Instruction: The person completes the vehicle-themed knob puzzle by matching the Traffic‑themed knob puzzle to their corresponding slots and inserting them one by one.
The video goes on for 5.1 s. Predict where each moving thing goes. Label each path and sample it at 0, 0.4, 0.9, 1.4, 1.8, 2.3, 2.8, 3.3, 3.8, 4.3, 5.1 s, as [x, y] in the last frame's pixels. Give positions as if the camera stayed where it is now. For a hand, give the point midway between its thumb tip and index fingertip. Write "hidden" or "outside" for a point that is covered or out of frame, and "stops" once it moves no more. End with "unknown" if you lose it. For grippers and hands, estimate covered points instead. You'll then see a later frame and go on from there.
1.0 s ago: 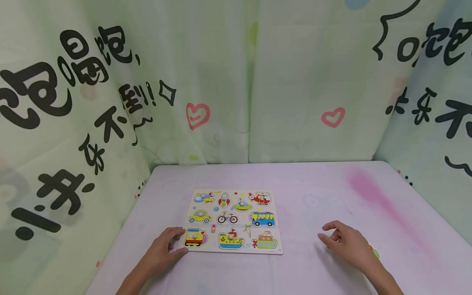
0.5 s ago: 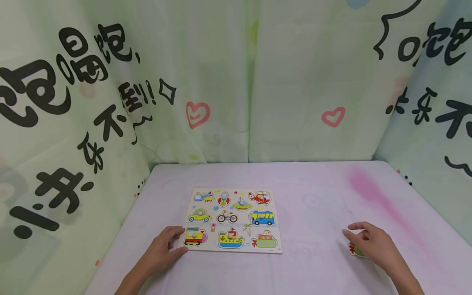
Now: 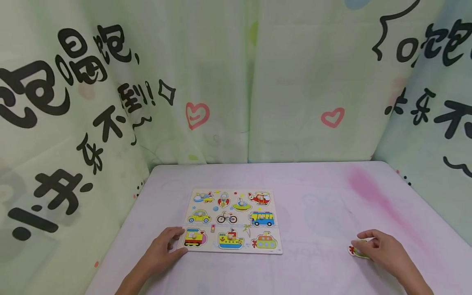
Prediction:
submarine knob puzzle piece: [362, 251] [361, 249] [361, 249] [358, 251] [358, 247] [341, 239] [316, 239] [292, 246] [274, 248] [264, 243] [264, 243]
right hand: [358, 236] [363, 243] [363, 243] [358, 244] [359, 240] [344, 234] [319, 233] [294, 240] [280, 241] [270, 239] [268, 237]

